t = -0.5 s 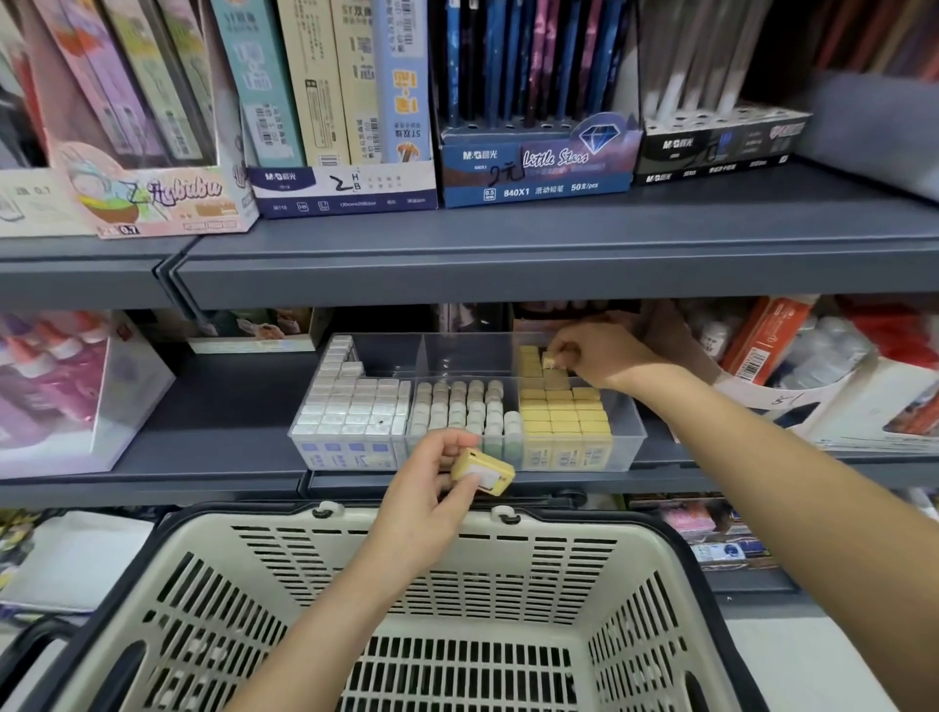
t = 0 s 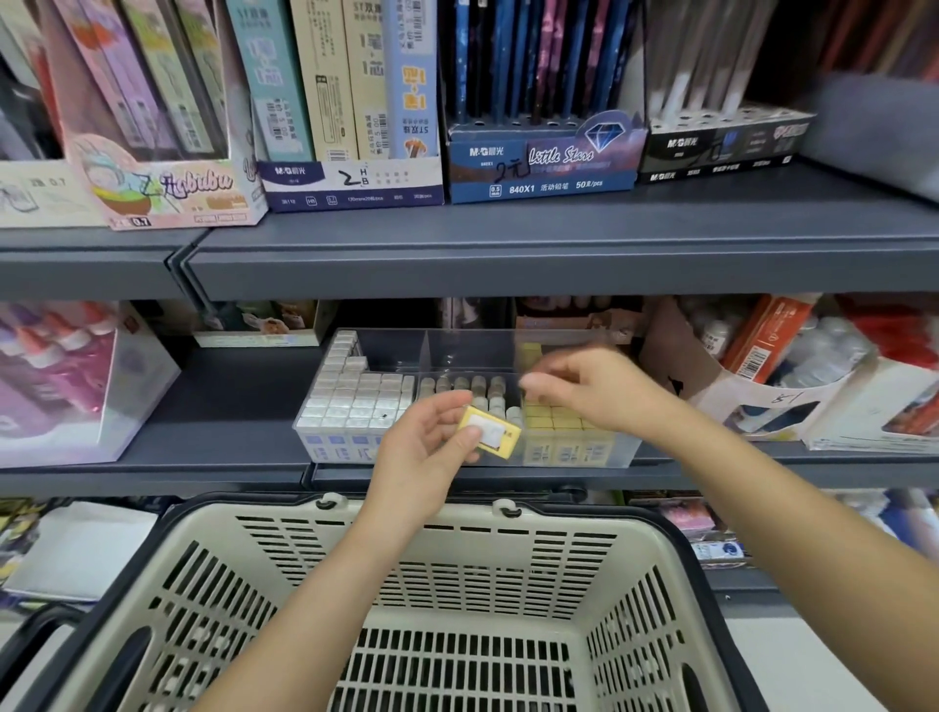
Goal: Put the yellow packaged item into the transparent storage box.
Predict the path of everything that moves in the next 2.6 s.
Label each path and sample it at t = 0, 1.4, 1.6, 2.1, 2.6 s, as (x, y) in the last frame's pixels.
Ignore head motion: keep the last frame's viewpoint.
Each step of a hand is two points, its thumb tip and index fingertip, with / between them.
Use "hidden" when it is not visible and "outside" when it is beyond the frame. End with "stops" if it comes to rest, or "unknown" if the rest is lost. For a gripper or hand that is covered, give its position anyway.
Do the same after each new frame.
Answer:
yellow packaged eraser with white label: (489, 432) (554, 357) stops
left hand: (477, 431)/(474, 395) (477, 452)/(468, 412) (476, 451)/(471, 409) (355, 435)/(308, 400) (367, 425)/(320, 397)
right hand: (519, 377)/(516, 391) (562, 346)/(549, 353) (556, 343)/(544, 342) (595, 446)/(624, 406) (605, 428)/(635, 396)

